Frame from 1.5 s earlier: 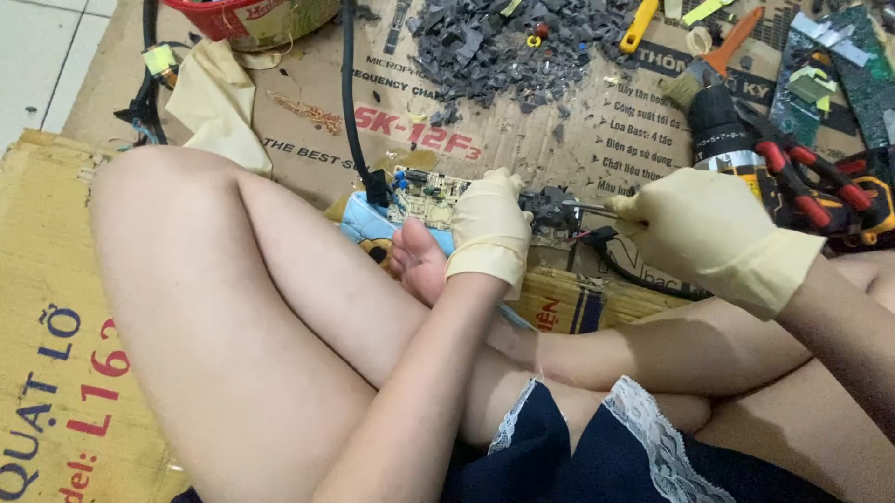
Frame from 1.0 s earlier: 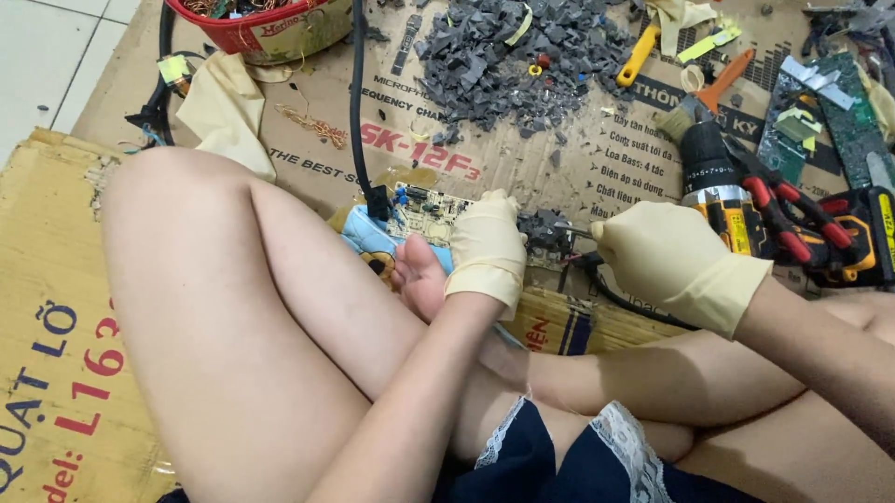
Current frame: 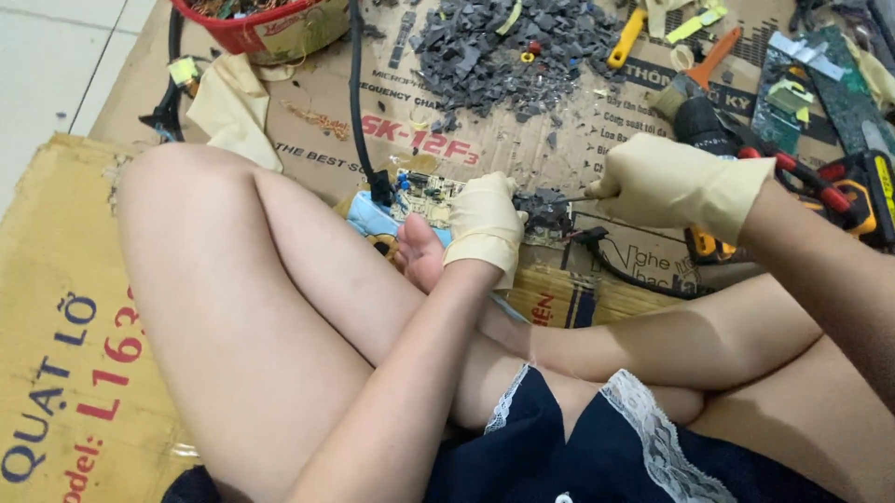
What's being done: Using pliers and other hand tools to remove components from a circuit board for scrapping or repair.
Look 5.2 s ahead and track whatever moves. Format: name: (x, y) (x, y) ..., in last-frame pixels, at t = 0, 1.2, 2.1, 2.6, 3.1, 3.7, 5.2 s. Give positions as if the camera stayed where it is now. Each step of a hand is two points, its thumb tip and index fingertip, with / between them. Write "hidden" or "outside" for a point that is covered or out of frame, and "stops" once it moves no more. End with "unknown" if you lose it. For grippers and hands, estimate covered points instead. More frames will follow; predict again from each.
screwdriver with metal shaft: (587, 197) (585, 242) (589, 212) (559, 184) (543, 195) (552, 223) (540, 199)
cream circuit board with black cables: (478, 208) (467, 208) (459, 208) (455, 215) (460, 211) (463, 210) (453, 193)
left hand: (518, 210)/(514, 196) (510, 173)/(510, 174) (496, 221)/(485, 196) (484, 198)/(480, 190) (501, 209)/(487, 187) (506, 213)/(486, 179) (508, 207)/(492, 191)
right hand: (607, 207)/(600, 204) (583, 259)/(587, 235) (605, 218)/(595, 211) (578, 186)/(595, 182) (553, 196)/(557, 208) (558, 241)/(561, 225) (538, 207)/(544, 209)

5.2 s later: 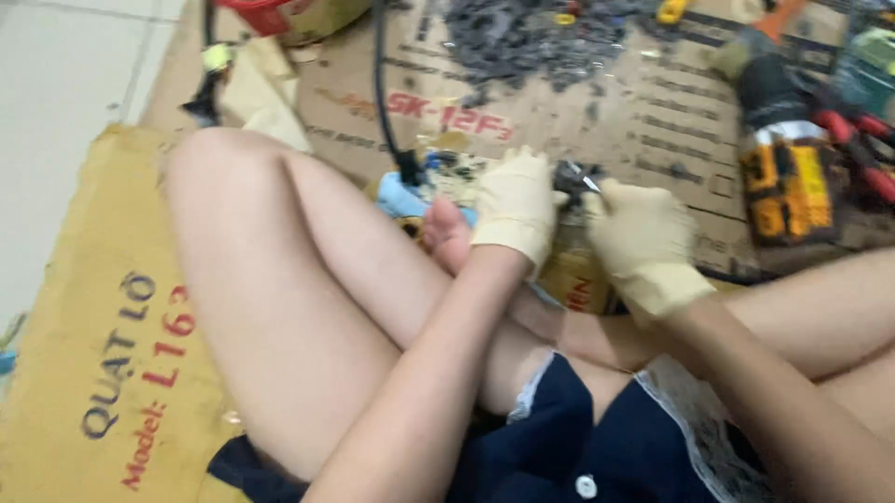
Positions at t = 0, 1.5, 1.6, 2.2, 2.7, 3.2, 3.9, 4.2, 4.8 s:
screwdriver with metal shaft: (594, 189) (582, 198) (576, 195) (661, 204) (671, 230) (663, 230) (640, 227) stops
cream circuit board with black cables: (501, 179) (492, 186) (490, 186) (505, 190) (505, 190) (505, 190) (507, 193) (517, 196) (524, 197)
left hand: (559, 195)/(543, 178) (536, 202)/(522, 168) (534, 204)/(520, 169) (564, 149)/(564, 145) (563, 137)/(562, 135) (570, 169)/(558, 147) (572, 228)/(562, 205) (578, 221)/(569, 202) (579, 213)/(575, 197)
right hand: (592, 198)/(598, 200) (587, 207)/(586, 218) (586, 206)/(587, 219) (663, 222)/(669, 208) (667, 247)/(675, 229) (662, 249)/(669, 231) (641, 247)/(647, 229) stops

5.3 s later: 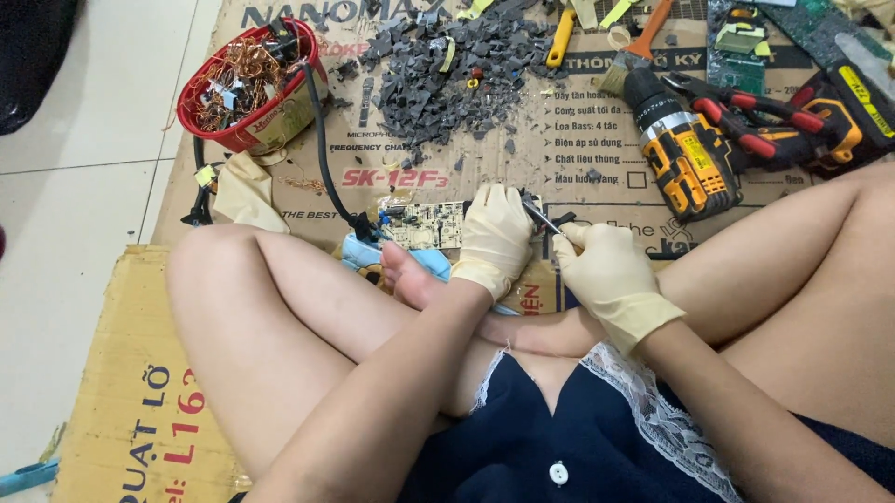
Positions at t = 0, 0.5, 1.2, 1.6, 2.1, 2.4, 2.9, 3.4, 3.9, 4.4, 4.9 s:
screwdriver with metal shaft: (554, 229) (555, 230) (558, 239) (555, 228) (552, 232) (560, 220) (560, 207) (542, 220) (562, 213) (562, 220) (554, 225)
left hand: (513, 209)/(510, 204) (518, 203)/(510, 201) (537, 203)/(525, 209) (522, 214)/(510, 226) (494, 201)/(482, 189) (494, 232)/(486, 189) (494, 231)/(488, 196) (498, 232)/(489, 201) (508, 222)/(512, 186) (519, 199)/(521, 192) (521, 207)/(523, 208)
right hand: (553, 240)/(558, 230) (554, 241)/(556, 232) (553, 243)/(555, 233) (556, 243)/(558, 235) (555, 248)/(559, 232) (564, 233)/(565, 216) (574, 213)/(570, 207) (542, 231)/(548, 227) (574, 222)/(568, 208) (566, 232)/(565, 216) (559, 238)/(554, 229)

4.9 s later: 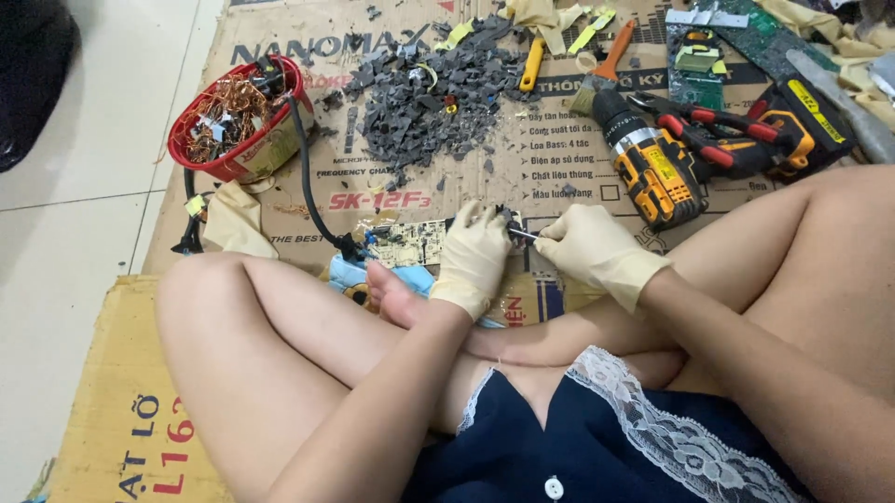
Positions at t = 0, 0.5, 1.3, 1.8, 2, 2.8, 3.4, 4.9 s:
screwdriver with metal shaft: (534, 238) (536, 226) (519, 208) (531, 206) (532, 208) (539, 209) (538, 218) (540, 222)
left hand: (502, 221)/(504, 222) (496, 247)/(478, 200) (437, 214)/(440, 208) (492, 220)/(489, 221) (495, 224)/(498, 227) (502, 226)/(498, 233) (502, 227)/(497, 232) (500, 229)/(498, 240)
right hand: (539, 250)/(535, 241) (544, 234)/(541, 228) (525, 206)/(559, 205) (544, 200)/(560, 202) (540, 209)/(565, 208) (547, 209)/(557, 223) (552, 214)/(560, 227) (552, 224)/(560, 239)

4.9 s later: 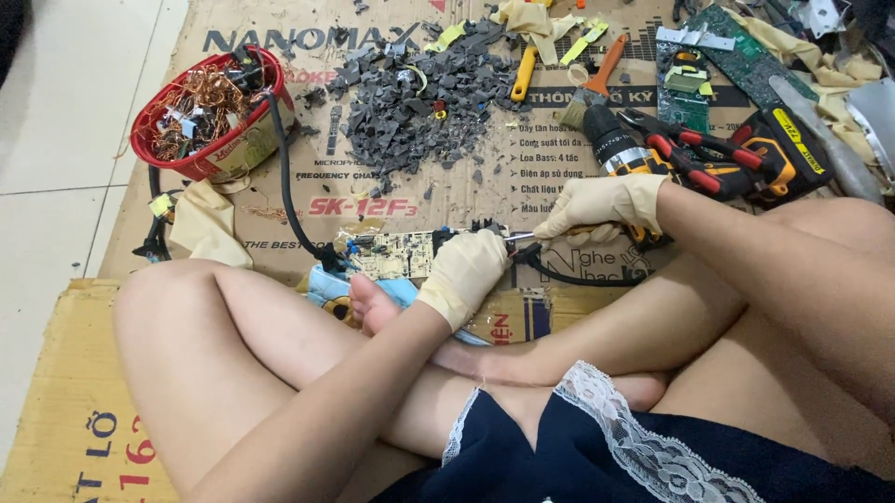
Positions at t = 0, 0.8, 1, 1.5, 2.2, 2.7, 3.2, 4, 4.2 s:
screwdriver with metal shaft: (534, 235) (535, 232) (535, 230) (536, 225) (514, 223) (506, 242) (512, 247) (521, 242) (522, 246)
left hand: (494, 240)/(491, 251) (483, 247)/(482, 249) (434, 204)/(439, 189) (472, 250)/(460, 213) (468, 253)/(458, 216) (475, 252)/(461, 224) (476, 250)/(464, 226) (512, 215)/(484, 215) (500, 210)/(487, 207)
right hand: (546, 238)/(553, 252) (549, 233)/(548, 247) (551, 234)/(550, 249) (545, 231)/(537, 226) (529, 226)/(535, 233) (510, 255)/(526, 268) (517, 263)/(534, 270) (526, 258)/(542, 259) (526, 257)/(541, 260)

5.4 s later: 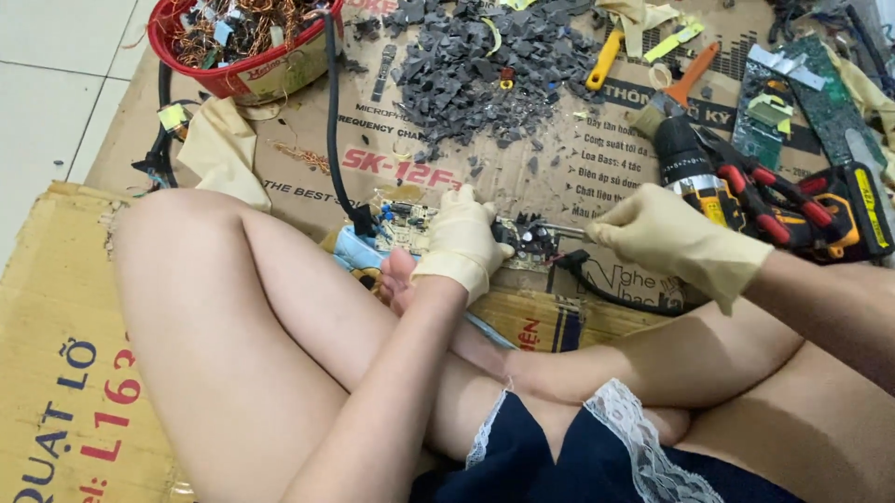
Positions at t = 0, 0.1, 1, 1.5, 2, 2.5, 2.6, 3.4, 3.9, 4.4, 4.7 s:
screwdriver with metal shaft: (585, 233) (589, 232) (567, 253) (557, 266) (552, 259) (559, 266) (561, 271) (664, 274) (584, 286) (572, 309) (570, 307)
cream circuit board with black cables: (464, 233) (467, 232) (467, 231) (470, 235) (473, 230) (482, 235) (479, 235) (483, 234) (473, 241) (469, 235) (466, 230)
left hand: (509, 256)/(492, 223) (508, 254)/(493, 222) (513, 249)/(493, 224) (515, 254)/(496, 228) (513, 251)/(495, 221) (524, 256)/(503, 224) (520, 256)/(500, 225) (524, 253)/(504, 220) (541, 212)/(567, 202) (577, 228)/(586, 226) (572, 193)/(576, 187)
right hand: (602, 242)/(593, 243) (604, 240)/(599, 237) (566, 261)/(570, 252) (557, 280)/(565, 268) (550, 271)/(553, 275) (559, 278)/(554, 291) (557, 277)/(563, 294) (684, 240)/(659, 262) (578, 292)/(580, 279) (573, 324)/(580, 319) (574, 323)/(574, 308)

